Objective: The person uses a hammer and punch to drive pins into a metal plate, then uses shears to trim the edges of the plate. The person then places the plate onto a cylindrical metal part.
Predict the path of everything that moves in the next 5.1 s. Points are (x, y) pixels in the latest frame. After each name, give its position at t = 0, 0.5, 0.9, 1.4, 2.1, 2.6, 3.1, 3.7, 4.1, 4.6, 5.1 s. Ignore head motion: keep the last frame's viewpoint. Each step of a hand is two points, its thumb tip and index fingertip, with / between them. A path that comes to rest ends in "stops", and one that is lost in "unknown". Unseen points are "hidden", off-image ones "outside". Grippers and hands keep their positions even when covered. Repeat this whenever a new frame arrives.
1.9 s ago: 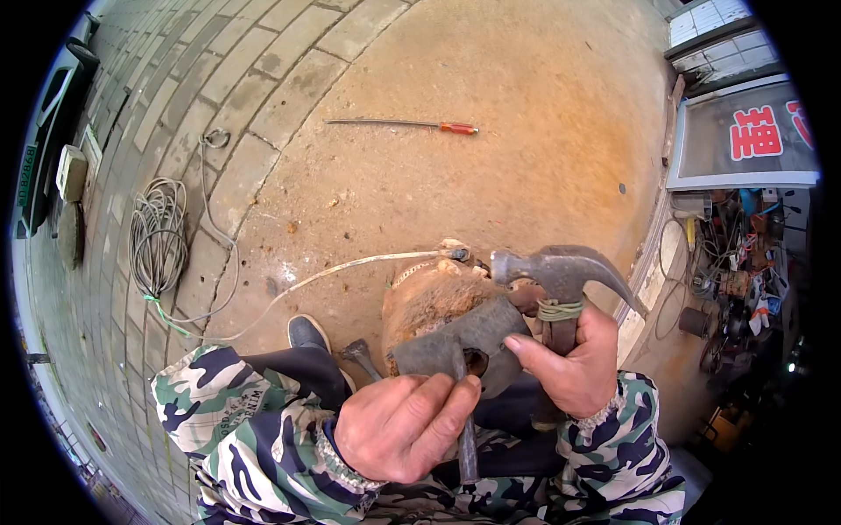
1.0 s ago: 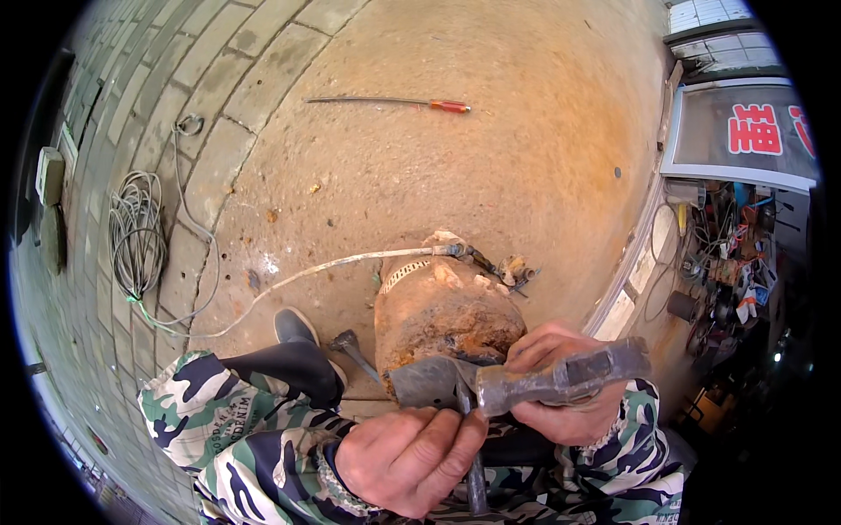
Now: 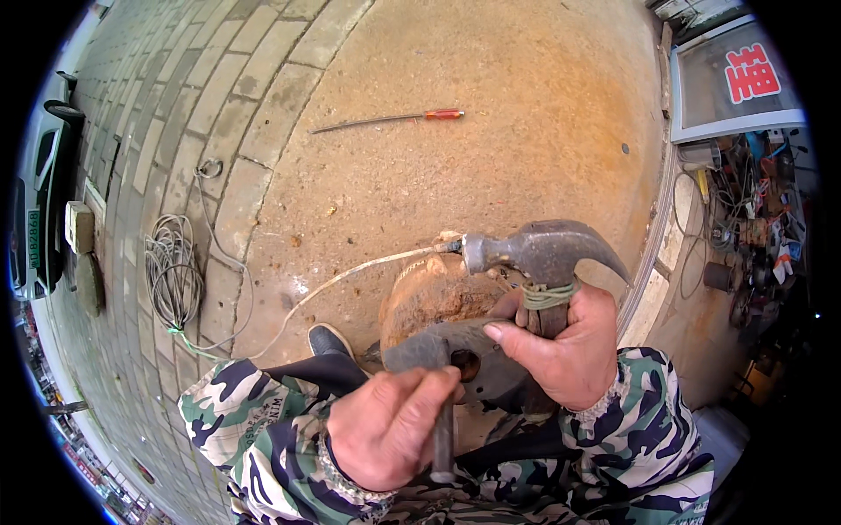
claw hammer with wooden handle: (548, 302) (540, 304) (523, 295) (522, 295) (595, 353) (578, 433) (627, 443) (581, 442) (576, 479) (620, 330) (596, 492)
steel hole punch: (443, 409) (366, 351) (351, 334) (363, 339) (420, 343) (439, 310) (440, 303) (430, 306) (426, 306) (442, 297) (413, 309)
gray gasket plate with holes: (460, 360) (461, 356) (456, 351) (456, 351) (469, 360) (471, 360) (467, 352) (460, 353) (453, 353) (473, 346) (449, 355)
left hand: (440, 402)/(453, 370) (405, 352)/(399, 337) (397, 341)/(387, 318) (402, 344)/(392, 324) (431, 346)/(430, 333) (447, 328)/(434, 318) (437, 326)/(429, 312) (432, 327)/(424, 313) (425, 327)/(416, 313) (443, 321)/(438, 305) (421, 332)/(409, 318)
right hand: (497, 328)/(507, 312) (503, 324)/(511, 295) (489, 318)/(505, 301) (488, 318)/(503, 299) (554, 375)/(581, 320) (535, 477)/(579, 438) (554, 482)/(607, 421) (531, 488)/(586, 425) (526, 518)/(584, 452) (587, 325)/(593, 333) (548, 523)/(581, 468)

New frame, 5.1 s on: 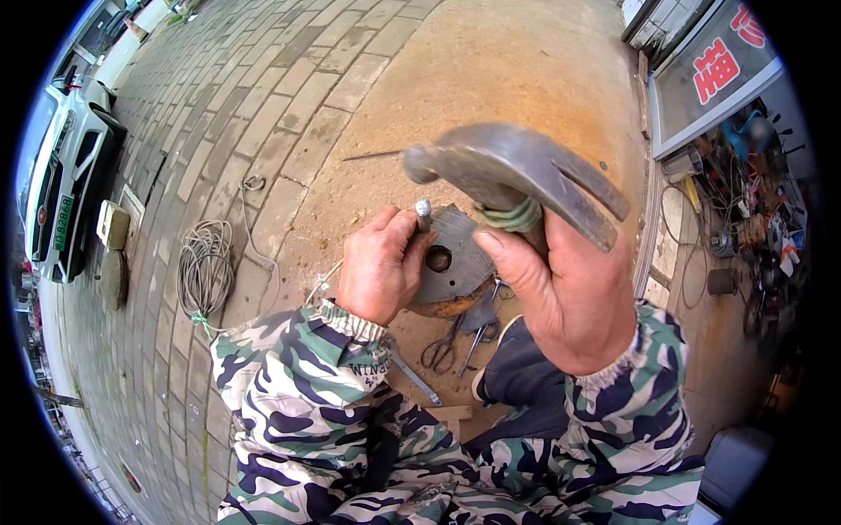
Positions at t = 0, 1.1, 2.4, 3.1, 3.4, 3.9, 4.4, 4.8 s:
claw hammer with wooden handle: (518, 217) (568, 194) (513, 242) (517, 232) (518, 233) (522, 238) (524, 281) (528, 273)
steel hole punch: (423, 218) (436, 214) (387, 210) (407, 240) (408, 249) (403, 245) (422, 313) (418, 295)
gray gasket plate with holes: (447, 257) (458, 254) (448, 258) (450, 259) (452, 264) (453, 276) (458, 311) (458, 312)
left hand: (428, 237)/(420, 225) (435, 234)/(433, 220) (402, 231)/(396, 226) (406, 257)/(396, 249) (405, 274)/(395, 267) (430, 280)/(417, 267) (438, 334)/(445, 319) (438, 319)/(437, 314)
right hand: (488, 226)/(502, 203) (533, 187)/(543, 205) (491, 253)/(504, 245) (496, 250)/(506, 244) (496, 251)/(507, 242) (496, 260)/(505, 248) (494, 301)/(502, 286) (497, 291)/(509, 278)

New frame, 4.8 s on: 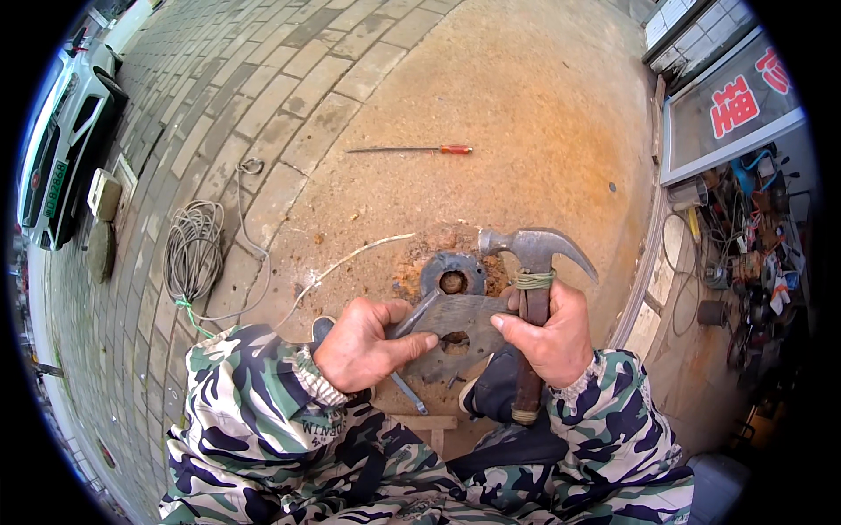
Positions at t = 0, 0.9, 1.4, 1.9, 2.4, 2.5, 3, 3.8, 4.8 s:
claw hammer with wooden handle: (534, 302) (537, 266) (542, 259) (532, 265) (532, 265) (533, 267) (610, 262) (642, 272) (576, 276)
steel hole punch: (414, 316) (393, 224) (398, 204) (438, 241) (451, 249) (465, 258) (491, 256) (479, 250) (491, 257)
gray gasket plate with holes: (456, 337) (455, 291) (461, 285) (462, 295) (465, 295) (469, 296) (476, 298) (463, 299) (475, 301)
left hand: (436, 344)/(433, 337) (406, 240)/(405, 238) (392, 190)/(415, 200) (457, 263)/(461, 247) (465, 270)/(470, 256) (469, 276)/(475, 262) (481, 273)/(488, 261) (480, 270)/(487, 253) (484, 270)/(495, 254)
right hand: (500, 319)/(512, 305) (504, 273)/(518, 266) (509, 269)/(522, 261) (502, 274)/(513, 264) (502, 275)/(515, 270) (503, 276)/(517, 270) (573, 276)/(588, 235) (578, 302)/(595, 260) (585, 302)/(604, 265)

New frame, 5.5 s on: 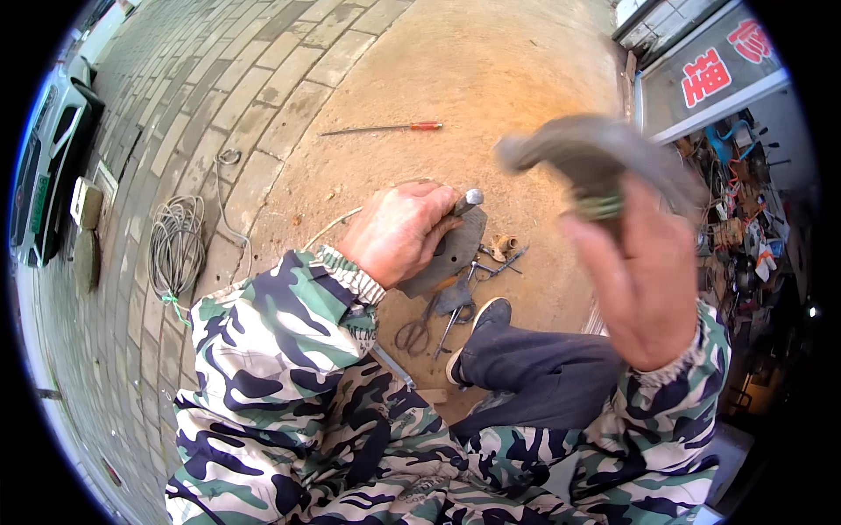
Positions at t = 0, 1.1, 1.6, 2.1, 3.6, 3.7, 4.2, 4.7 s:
claw hammer with wooden handle: (599, 207) (510, 217) (513, 211) (513, 208) (528, 159) (503, 176) (477, 190) (474, 185)
steel hole punch: (461, 207) (360, 145) (370, 185) (372, 185) (400, 199) (422, 196) (415, 197) (414, 199)
gray gasket plate with holes: (444, 253) (440, 247) (439, 243) (435, 237) (422, 229) (440, 227) (433, 230) (430, 231)
left hand: (455, 223)/(456, 207) (377, 154)/(377, 154) (386, 201)/(388, 194) (390, 199)/(391, 191) (405, 214)/(408, 200) (422, 213)/(425, 198) (418, 210)/(420, 194) (416, 211)/(416, 196)
right hand: (575, 215)/(588, 191) (477, 222)/(488, 219) (483, 224)/(497, 220) (481, 221)/(495, 216) (493, 179)/(504, 113) (490, 200)/(499, 139) (477, 212)/(481, 162) (471, 203)/(480, 151)

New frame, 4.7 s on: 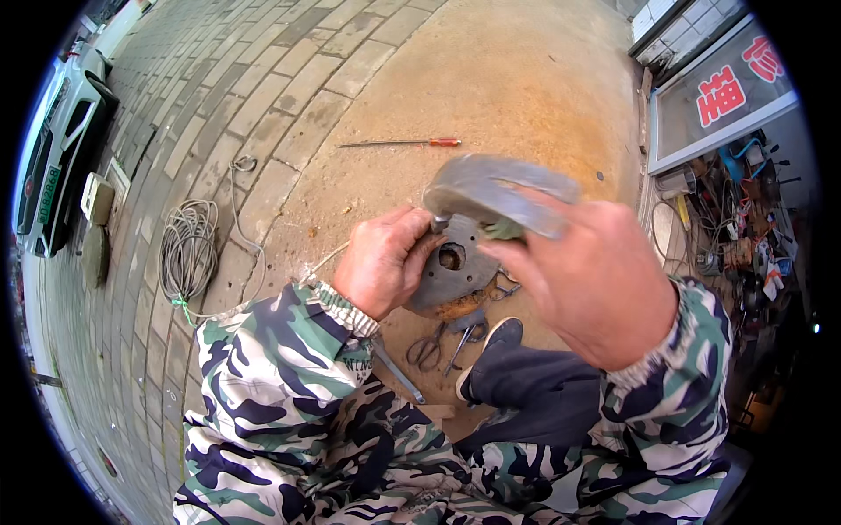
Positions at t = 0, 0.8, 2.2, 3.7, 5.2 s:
claw hammer with wooden handle: (506, 226) (540, 242) (538, 245) hidden (428, 408)
steel hole punch: (436, 224) (432, 229) (329, 258) (362, 340) (362, 340)
gray gasket plate with holes: (452, 259) (452, 256) (456, 252) (263, 216) (434, 300)
large iron shears: (427, 348) (427, 348) (427, 348) (429, 339) (510, 248)
left hand: (439, 238)/(439, 222) (437, 235)/(441, 222) (346, 258)/(350, 266) (177, 207)/(197, 177) (428, 325)/(421, 305)
right hand: (502, 244)/(514, 191) (512, 241)/(526, 239) (511, 239)/(525, 231) (421, 378)/(434, 370) (475, 290)/(505, 229)

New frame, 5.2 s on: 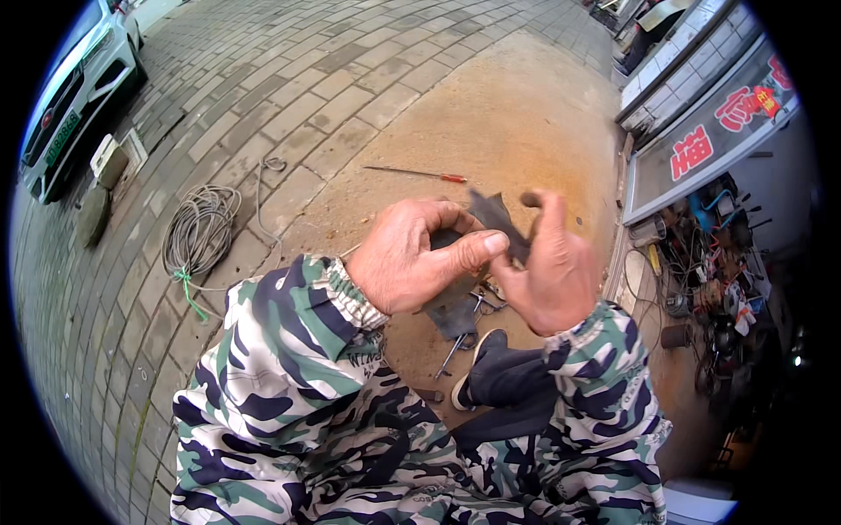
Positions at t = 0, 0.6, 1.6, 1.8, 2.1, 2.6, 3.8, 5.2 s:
gray gasket plate with holes: (486, 230) (473, 238) (509, 217) (502, 219) (498, 219) (444, 166) (445, 183) (459, 187)
large iron shears: (528, 217) (495, 231) (617, 218) (609, 213) (604, 212) (492, 250) (477, 252) (490, 256)
left hand: (487, 235)/(470, 244) (460, 181)/(461, 215) (495, 253)/(500, 226) (495, 257)/(496, 231) (491, 246)/(490, 225) (447, 188)/(439, 169) (466, 213)/(455, 189) (466, 215)/(459, 194)
right hand: (504, 244)/(528, 198) (524, 275)/(538, 249) (551, 223)/(566, 231) (544, 227)/(561, 232) (550, 221)/(561, 229) (478, 261)/(460, 278) (465, 255)/(454, 271) (471, 261)/(458, 277)

